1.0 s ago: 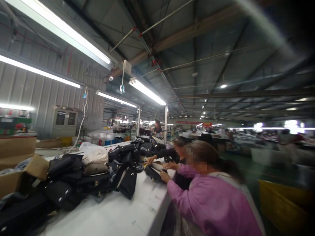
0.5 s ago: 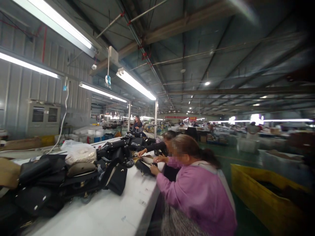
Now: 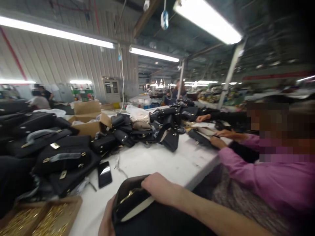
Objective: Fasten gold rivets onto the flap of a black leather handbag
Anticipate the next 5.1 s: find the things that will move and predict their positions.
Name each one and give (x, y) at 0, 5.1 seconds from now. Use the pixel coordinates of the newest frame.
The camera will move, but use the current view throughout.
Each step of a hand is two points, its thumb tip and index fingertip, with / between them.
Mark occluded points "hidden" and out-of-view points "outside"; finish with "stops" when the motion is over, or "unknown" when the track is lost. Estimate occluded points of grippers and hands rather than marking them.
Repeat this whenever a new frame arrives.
right hand: (149, 190)/(147, 194) (171, 145)/(168, 136)

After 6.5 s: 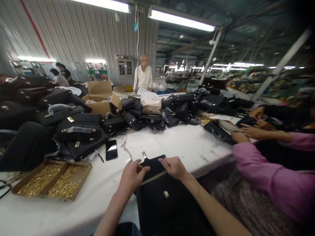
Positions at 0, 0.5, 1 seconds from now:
black leather handbag with gold clasp: (162, 195) (154, 167) (154, 169)
left hand: (149, 170)/(146, 164) (139, 173)/(142, 164) (134, 185)/(139, 170)
right hand: (162, 161)/(168, 169) (164, 157)/(165, 166) (171, 166)/(171, 168)

